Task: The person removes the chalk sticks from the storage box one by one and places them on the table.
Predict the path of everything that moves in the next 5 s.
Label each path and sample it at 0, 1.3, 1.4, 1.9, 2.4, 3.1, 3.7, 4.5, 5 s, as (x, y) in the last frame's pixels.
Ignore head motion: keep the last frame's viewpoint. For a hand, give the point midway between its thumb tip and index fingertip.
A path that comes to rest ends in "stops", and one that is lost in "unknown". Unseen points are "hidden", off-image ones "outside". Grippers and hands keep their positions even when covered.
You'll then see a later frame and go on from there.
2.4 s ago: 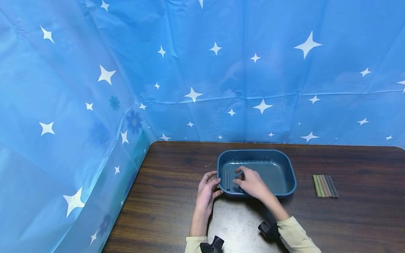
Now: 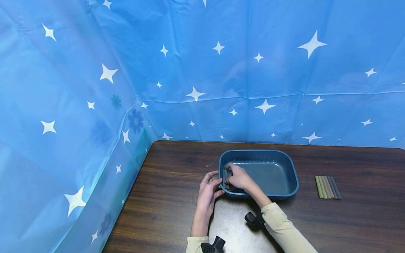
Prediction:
blue-gray chalk stick: (225, 176) (243, 166) (245, 165) (258, 164) (272, 165) (293, 168) (308, 172) (329, 179) (341, 185)
right hand: (220, 171) (235, 157) (237, 157) (247, 155) (261, 155) (281, 157) (295, 162) (316, 169) (328, 174)

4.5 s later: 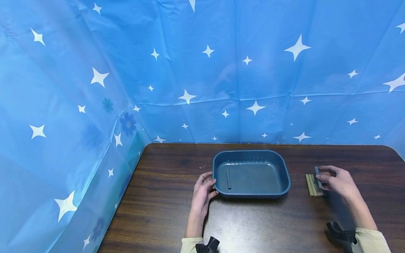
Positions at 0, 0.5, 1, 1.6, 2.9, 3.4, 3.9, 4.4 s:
blue-gray chalk stick: (318, 177) (330, 182) (332, 185) (332, 185) hidden (327, 185) stops
right hand: (306, 168) (317, 172) (318, 175) (319, 173) (278, 159) (254, 160) (233, 164) (224, 167)

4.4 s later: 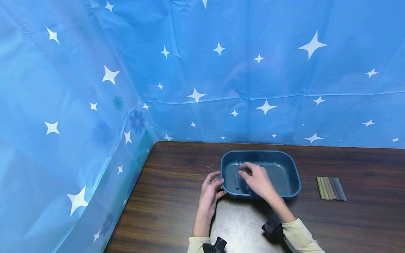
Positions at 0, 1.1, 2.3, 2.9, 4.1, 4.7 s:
blue-gray chalk stick: (237, 179) (235, 177) (226, 176) (226, 176) (263, 170) (289, 169)
right hand: (233, 167) (225, 170) (220, 172) (220, 168) (254, 160) (277, 159)

